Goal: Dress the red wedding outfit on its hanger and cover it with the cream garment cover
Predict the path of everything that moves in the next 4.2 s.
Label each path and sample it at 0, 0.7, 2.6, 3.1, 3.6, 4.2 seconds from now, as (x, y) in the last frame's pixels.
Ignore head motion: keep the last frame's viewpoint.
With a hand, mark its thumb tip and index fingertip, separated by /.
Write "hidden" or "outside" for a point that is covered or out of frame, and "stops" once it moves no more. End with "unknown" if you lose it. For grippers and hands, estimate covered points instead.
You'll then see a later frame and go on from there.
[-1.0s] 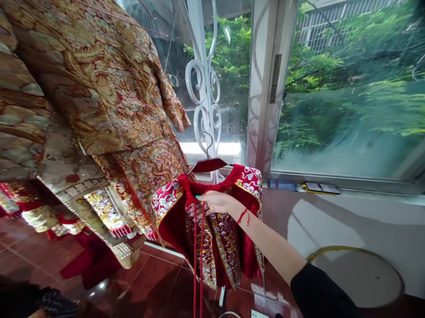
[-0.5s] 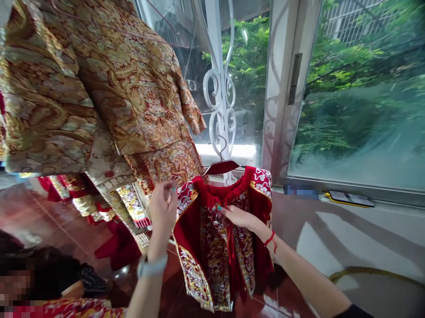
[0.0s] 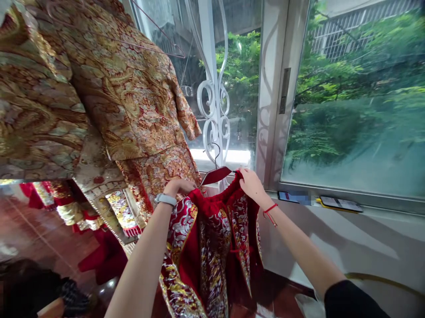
red embroidered skirt with drawstring: (212, 240) (220, 238) (220, 250) (220, 243) (216, 241) (222, 243)
left hand: (199, 192)/(198, 191) (181, 198)/(181, 193) unknown
right hand: (243, 179)/(236, 172) (246, 185)/(240, 171) (205, 211)/(209, 217) (207, 206)/(211, 208) (199, 212)/(205, 219) (228, 225)/(224, 222)

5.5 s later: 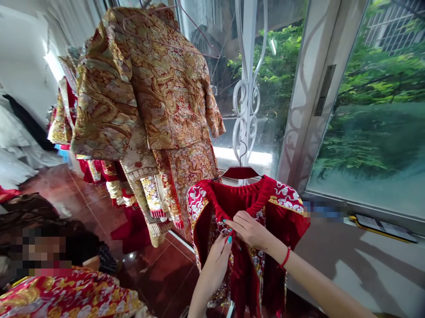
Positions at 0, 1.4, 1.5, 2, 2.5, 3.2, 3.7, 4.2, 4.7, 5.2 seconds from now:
red embroidered skirt with drawstring: (244, 243) (240, 245) (239, 245) (240, 240) (237, 239) (242, 239) (240, 237) (239, 241) (242, 242) (240, 239)
left hand: (232, 236)/(240, 246) (231, 217)/(232, 216) (230, 219)/(231, 218) (197, 255)/(195, 262) (154, 265)/(152, 267) (240, 212)/(237, 210) (240, 216)/(240, 225) (222, 221)/(216, 234) (223, 219)/(222, 223) (235, 212)/(238, 199)
right hand: (231, 229)/(223, 222) (245, 221)/(238, 221) (245, 222)/(237, 223) (254, 223)/(246, 223) (262, 214)/(264, 212) (244, 207)/(243, 209) (254, 218)/(249, 221) (257, 211)/(252, 215) (259, 222)/(252, 219) (236, 207)/(233, 210)

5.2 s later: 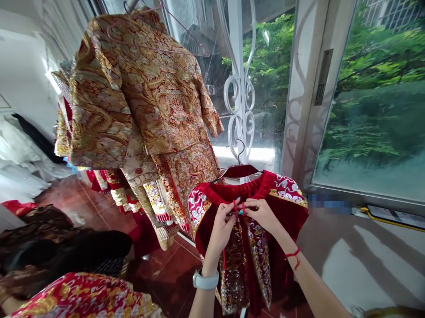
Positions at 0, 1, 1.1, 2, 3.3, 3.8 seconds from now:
left hand: (237, 213)/(240, 199) (230, 212)/(234, 218) (230, 214)/(233, 220) (240, 223)/(238, 229) unknown
right hand: (238, 208)/(235, 210) (261, 202)/(254, 205) (264, 204)/(258, 208) (265, 209)/(265, 215) (288, 182)/(279, 169) (297, 184)/(287, 186)

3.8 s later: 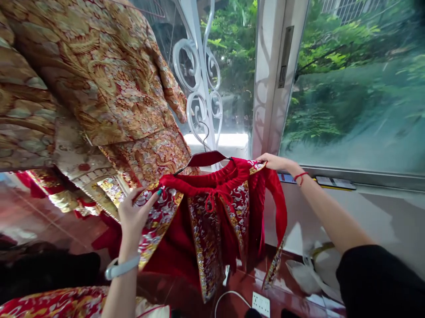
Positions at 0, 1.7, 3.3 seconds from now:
right hand: (261, 167)/(253, 169) (236, 158)/(248, 156) (259, 167)/(254, 163)

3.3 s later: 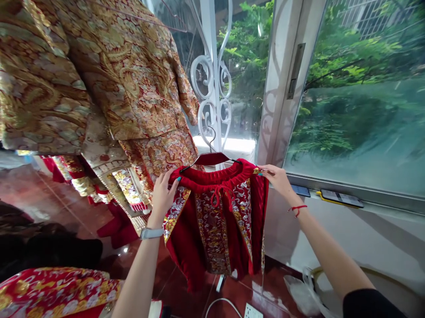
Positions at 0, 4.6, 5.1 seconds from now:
red embroidered skirt with drawstring: (216, 221) (212, 210) (218, 215)
right hand: (262, 172)/(257, 169) (249, 197)/(250, 178) (248, 172)/(241, 166)

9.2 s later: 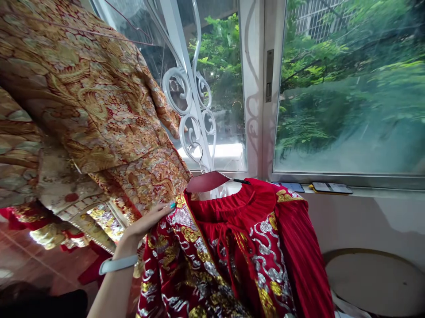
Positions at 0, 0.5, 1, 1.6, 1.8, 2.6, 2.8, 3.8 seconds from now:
red and gold embroidered jacket: (183, 269) (191, 255) (201, 253) (206, 238) (206, 233) (209, 224) (204, 226) (217, 240)
left hand: (175, 206)/(177, 209) (185, 200)/(187, 203) (182, 206)/(185, 196) (229, 206)/(233, 187) (262, 199)/(267, 179) (244, 201)/(253, 188) (243, 217)/(240, 197) (169, 205)/(162, 194)

